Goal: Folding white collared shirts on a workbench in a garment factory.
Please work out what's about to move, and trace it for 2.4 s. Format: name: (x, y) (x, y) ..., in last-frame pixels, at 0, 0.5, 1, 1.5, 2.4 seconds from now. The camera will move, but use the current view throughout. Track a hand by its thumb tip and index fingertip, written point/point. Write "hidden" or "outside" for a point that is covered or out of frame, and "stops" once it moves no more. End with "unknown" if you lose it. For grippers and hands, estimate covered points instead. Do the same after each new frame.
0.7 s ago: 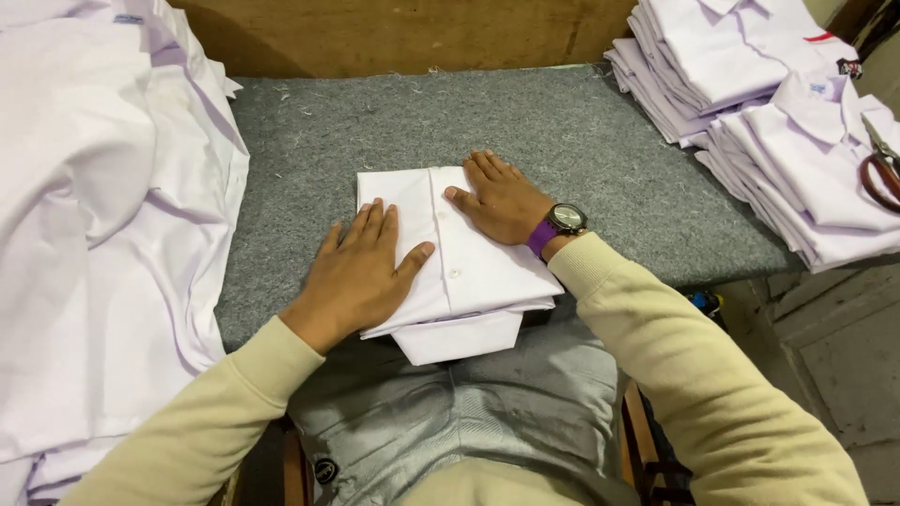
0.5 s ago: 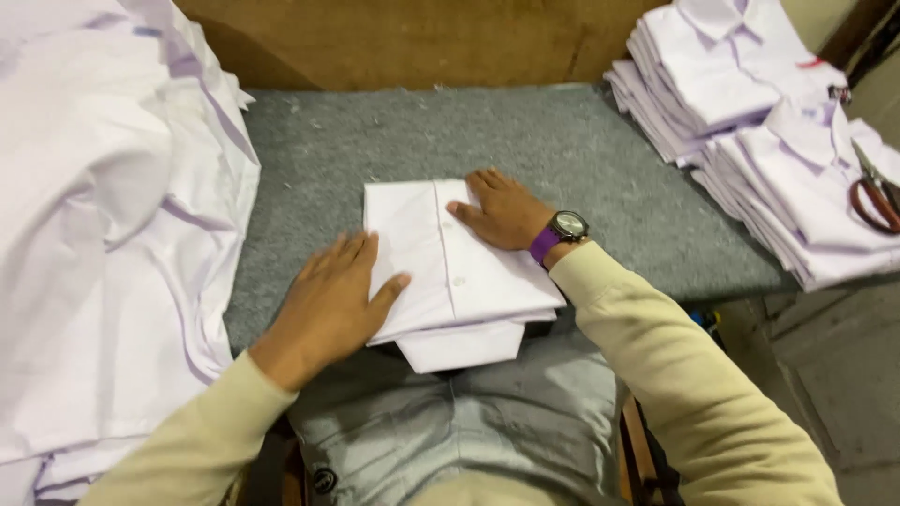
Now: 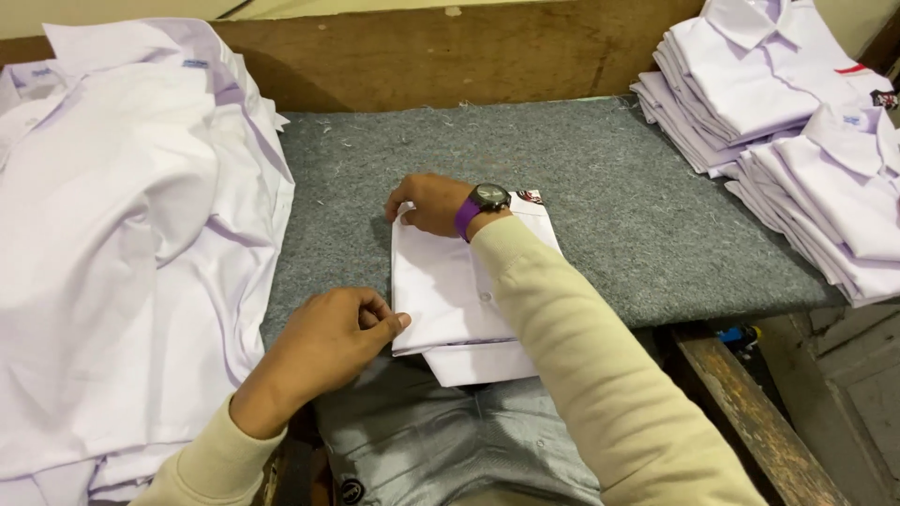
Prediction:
left hand: (399, 321)/(390, 328) (392, 329)/(394, 342) (399, 341)/(387, 321) (395, 343)/(386, 319) (406, 323)/(381, 308)
right hand: (405, 215)/(390, 218) (399, 213)/(396, 216) (393, 209)/(401, 202) (387, 197)/(393, 197) (371, 224)/(379, 218)

